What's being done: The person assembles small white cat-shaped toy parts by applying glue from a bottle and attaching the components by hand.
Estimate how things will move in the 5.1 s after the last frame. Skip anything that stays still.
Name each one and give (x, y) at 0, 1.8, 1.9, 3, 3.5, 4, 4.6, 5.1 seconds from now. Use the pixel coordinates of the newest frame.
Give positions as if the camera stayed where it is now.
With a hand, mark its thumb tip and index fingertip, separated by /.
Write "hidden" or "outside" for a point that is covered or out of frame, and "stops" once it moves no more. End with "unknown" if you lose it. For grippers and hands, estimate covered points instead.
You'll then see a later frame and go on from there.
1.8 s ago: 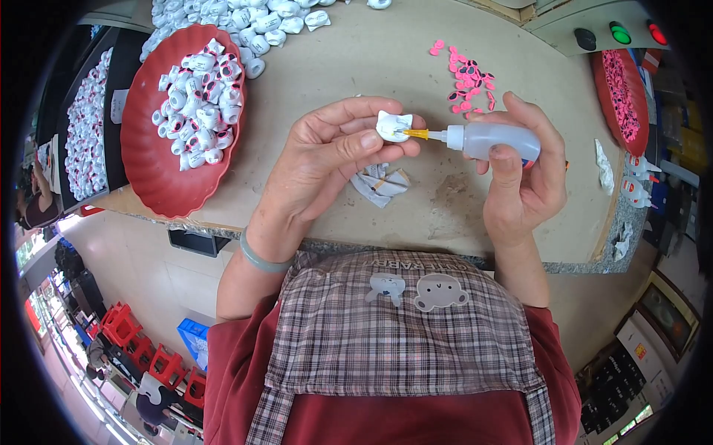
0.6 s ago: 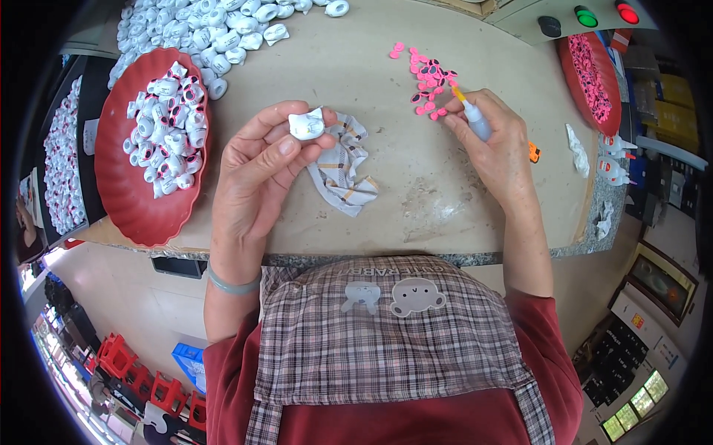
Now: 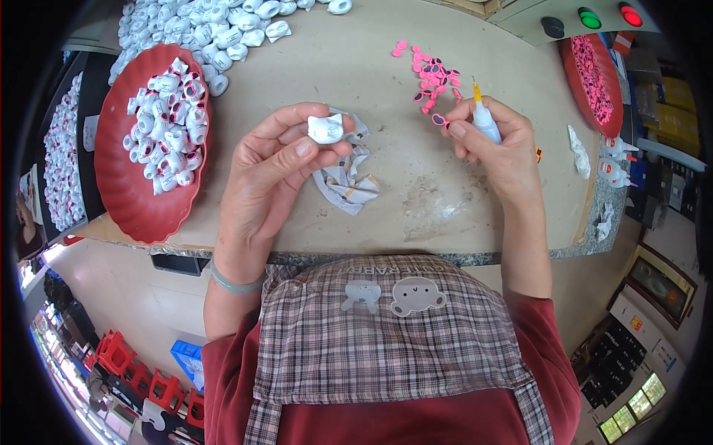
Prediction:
glue bottle with yellow nozzle: (485, 121) (426, 157) (428, 155) (417, 153) (416, 153) (428, 140) (440, 130) (385, 176)
white toy cat head: (325, 129) (368, 150) (368, 149) (368, 144) (369, 146) (356, 138) (346, 131) (252, 122)
pink toy sunglasses: (440, 120) (372, 161) (371, 160) (373, 153) (375, 155) (363, 147) (343, 132) (258, 122)
left hand: (312, 139)/(327, 105) (369, 166)/(375, 133) (369, 165)/(376, 132) (366, 159)/(370, 127) (369, 163)/(371, 130) (354, 157)/(356, 120) (325, 136)/(345, 107) (259, 138)/(251, 97)
right hand: (451, 124)/(452, 120) (383, 157)/(407, 137) (384, 155)/(407, 136) (385, 149)/(394, 138) (385, 151)/(393, 140) (392, 146)/(390, 124) (418, 127)/(401, 106) (354, 179)/(354, 155)

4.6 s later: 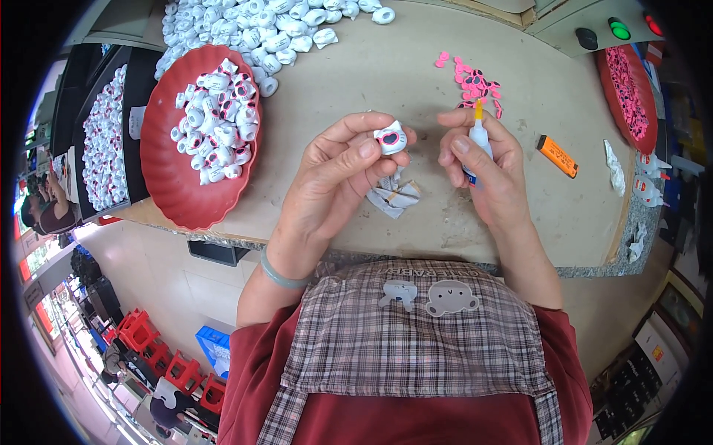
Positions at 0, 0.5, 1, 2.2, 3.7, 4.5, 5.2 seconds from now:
glue bottle with yellow nozzle: (479, 141) (426, 183) (459, 145) (452, 152) (461, 150) (493, 134) (462, 164)
white toy cat head: (390, 138) (302, 125) (359, 150) hidden hidden hidden hidden
pink toy sunglasses: (388, 139) (307, 125) (366, 149) hidden hidden hidden hidden
white checked cloth: (392, 191) (392, 191) (416, 153) (408, 149) (422, 137) (449, 130) (416, 152)
left hand: (370, 142)/(390, 116) (308, 140)/(300, 102) (365, 166)/(362, 130) (298, 144)/(290, 106) (384, 192)/(414, 127) (373, 193)/(408, 133) (370, 162)/(390, 121)
right hand: (458, 138)/(442, 117) (396, 184)/(397, 161) (422, 149)/(429, 140) (415, 159)/(433, 125) (424, 139)/(433, 123) (450, 121)/(461, 115) (420, 151)/(428, 133)

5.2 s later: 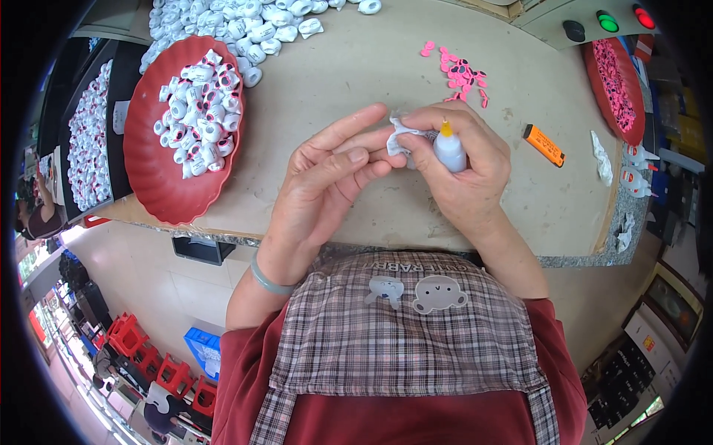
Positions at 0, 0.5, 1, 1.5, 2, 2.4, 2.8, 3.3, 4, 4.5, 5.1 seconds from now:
glue bottle with yellow nozzle: (449, 150) (431, 148) (484, 136) (469, 141) (409, 151) (457, 135) (458, 149) (459, 141) (470, 132) (470, 137) (475, 174)
white toy cat head: hidden hidden hidden hidden hidden (304, 91) (348, 126) (314, 183) (349, 171) (357, 174) (377, 170)
white checked cloth: (402, 139) (391, 165) (333, 117) (313, 150) stops
left hand: (355, 149)/(376, 108) (378, 167)/(378, 126) (328, 132)/(327, 117) (304, 61)/(317, 24) (314, 60)/(323, 43) (325, 108)/(324, 76) (348, 137)/(354, 111) (306, 200)/(321, 151) (324, 173)/(341, 137) (344, 190)/(356, 140) (371, 186)/(378, 149)
right hand: (407, 137)/(415, 118) (392, 149)/(405, 143) (440, 138)/(441, 119) (434, 140)/(432, 115) (383, 166)/(366, 119) (432, 141)/(418, 108) (438, 147)/(431, 107) (463, 136)/(456, 111) (476, 133)/(473, 100) (480, 135)/(474, 105) (497, 176)/(496, 134)

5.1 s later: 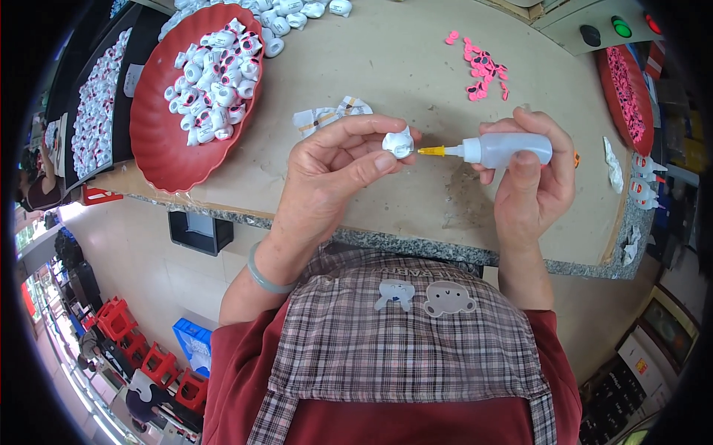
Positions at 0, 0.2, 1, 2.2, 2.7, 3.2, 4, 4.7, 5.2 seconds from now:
glue bottle with yellow nozzle: (501, 150) (499, 157) (487, 158) (483, 157) (483, 157) (485, 157) (484, 155) (530, 110) (502, 111)
right hand: (526, 151)/(522, 112) (516, 164)/(523, 120) (495, 164)/(506, 122) (487, 166)/(502, 125) (488, 166)/(503, 125) (489, 166)/(503, 125) (486, 162)/(505, 125) (501, 104)/(507, 95) (483, 106)/(489, 95)

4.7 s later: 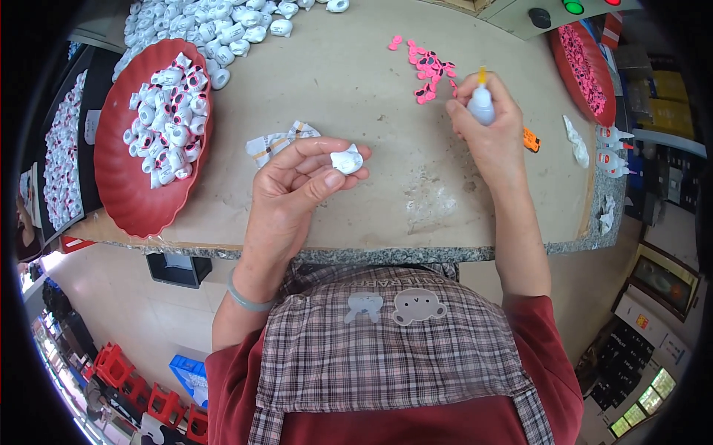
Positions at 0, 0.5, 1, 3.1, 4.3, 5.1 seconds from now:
glue bottle with yellow nozzle: (481, 103) (453, 109) (475, 107) (442, 158) (427, 167) (421, 174)
white toy cat head: (346, 160) (351, 162) (351, 162) (374, 171) (368, 165) (373, 163)
pink toy sunglasses: hidden (424, 98) (431, 118) (384, 176) (374, 174) (381, 171)
left hand: (340, 172)/(346, 145) (344, 174)/(350, 147) (342, 173)/(350, 145) (372, 185)/(377, 157) (370, 179)/(372, 152) (374, 179)/(376, 147)
right hand: (451, 102)/(457, 93) (434, 107)/(438, 95) (435, 104)/(433, 105) (401, 169)/(416, 155) (387, 167)/(407, 149) (388, 171)/(393, 152)

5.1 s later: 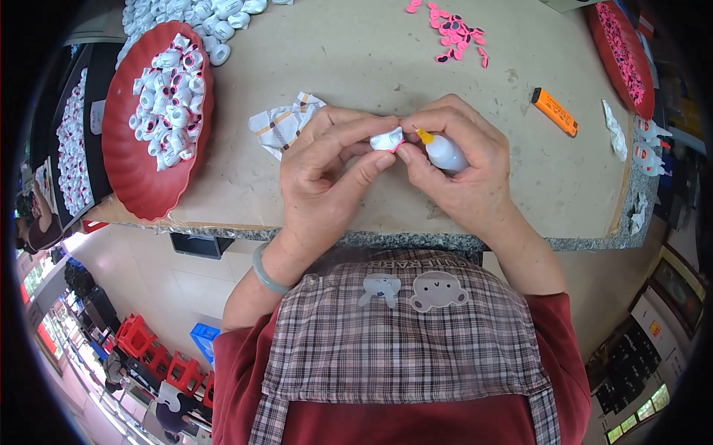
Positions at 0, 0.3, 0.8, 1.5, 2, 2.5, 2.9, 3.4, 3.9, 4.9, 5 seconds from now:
glue bottle with yellow nozzle: (443, 152) (438, 157) (445, 153) (443, 147) (468, 135) (461, 143) (463, 143) (477, 120) (481, 120) (506, 129) (505, 129)
white toy cat head: (387, 139) (385, 142) (384, 143) (381, 140) (352, 146) hidden hidden hidden hidden hidden hidden
white toy cat head: hidden hidden hidden hidden outside outside (289, 13) (304, 39) (368, 113) (384, 124) (384, 124)
pink toy sunglasses: (397, 148) (395, 150) (393, 153) (391, 148) (349, 149) hidden hidden hidden hidden hidden hidden
left hand: (389, 157)/(390, 121) (384, 161)/(388, 125) (387, 161)/(389, 125) (383, 158)/(383, 122) (320, 161)/(357, 116) (139, 105)/(119, 86) (297, 6)/outside (316, 52)/(315, 32) (353, 115)/(365, 79) (379, 139)/(380, 104) (379, 140)/(380, 104)
right hand: (405, 148)/(410, 126) (403, 152)/(409, 134) (408, 147)/(410, 132) (405, 141)/(407, 127) (425, 131)/(418, 112) (422, 140)/(416, 124) (423, 142)/(417, 126) (458, 131)/(460, 87) (464, 122)/(455, 83) (520, 128)/(529, 68) (520, 129)/(528, 70)

